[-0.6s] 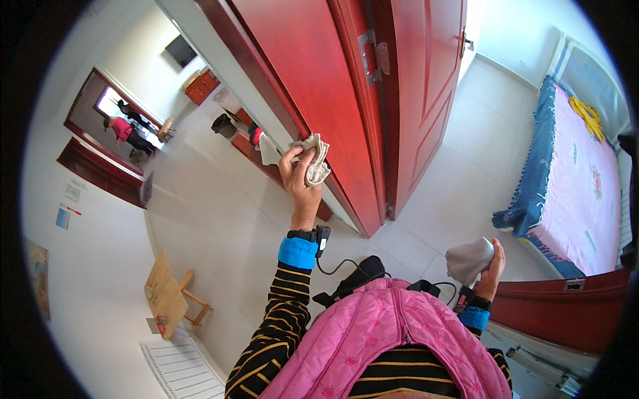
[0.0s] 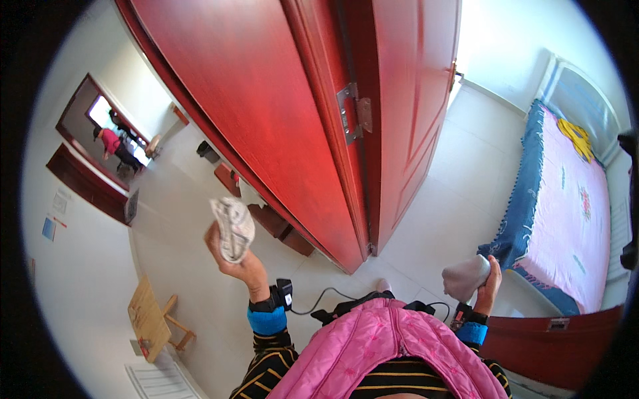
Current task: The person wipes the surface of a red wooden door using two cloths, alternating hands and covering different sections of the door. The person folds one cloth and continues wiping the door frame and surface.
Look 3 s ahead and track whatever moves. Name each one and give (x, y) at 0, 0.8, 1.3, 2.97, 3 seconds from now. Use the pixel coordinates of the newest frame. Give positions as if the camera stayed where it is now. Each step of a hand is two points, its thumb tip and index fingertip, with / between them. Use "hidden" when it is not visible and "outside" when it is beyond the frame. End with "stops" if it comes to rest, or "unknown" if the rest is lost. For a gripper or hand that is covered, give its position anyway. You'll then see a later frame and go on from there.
cream patterned cloth: (234, 228) (223, 245) (214, 248) (357, 84) (356, 84)
plain grey cloth: (465, 277) (459, 232) (456, 202) (576, 150) (576, 149)
left hand: (237, 230)/(219, 221) (228, 221)/(197, 237) (221, 233)/(197, 253) (353, 82)/(356, 69) (353, 82)/(355, 70)
right hand: (493, 260)/(489, 256) (481, 210)/(477, 208) (472, 175)/(466, 175) (615, 172)/(614, 162) (615, 170)/(614, 160)

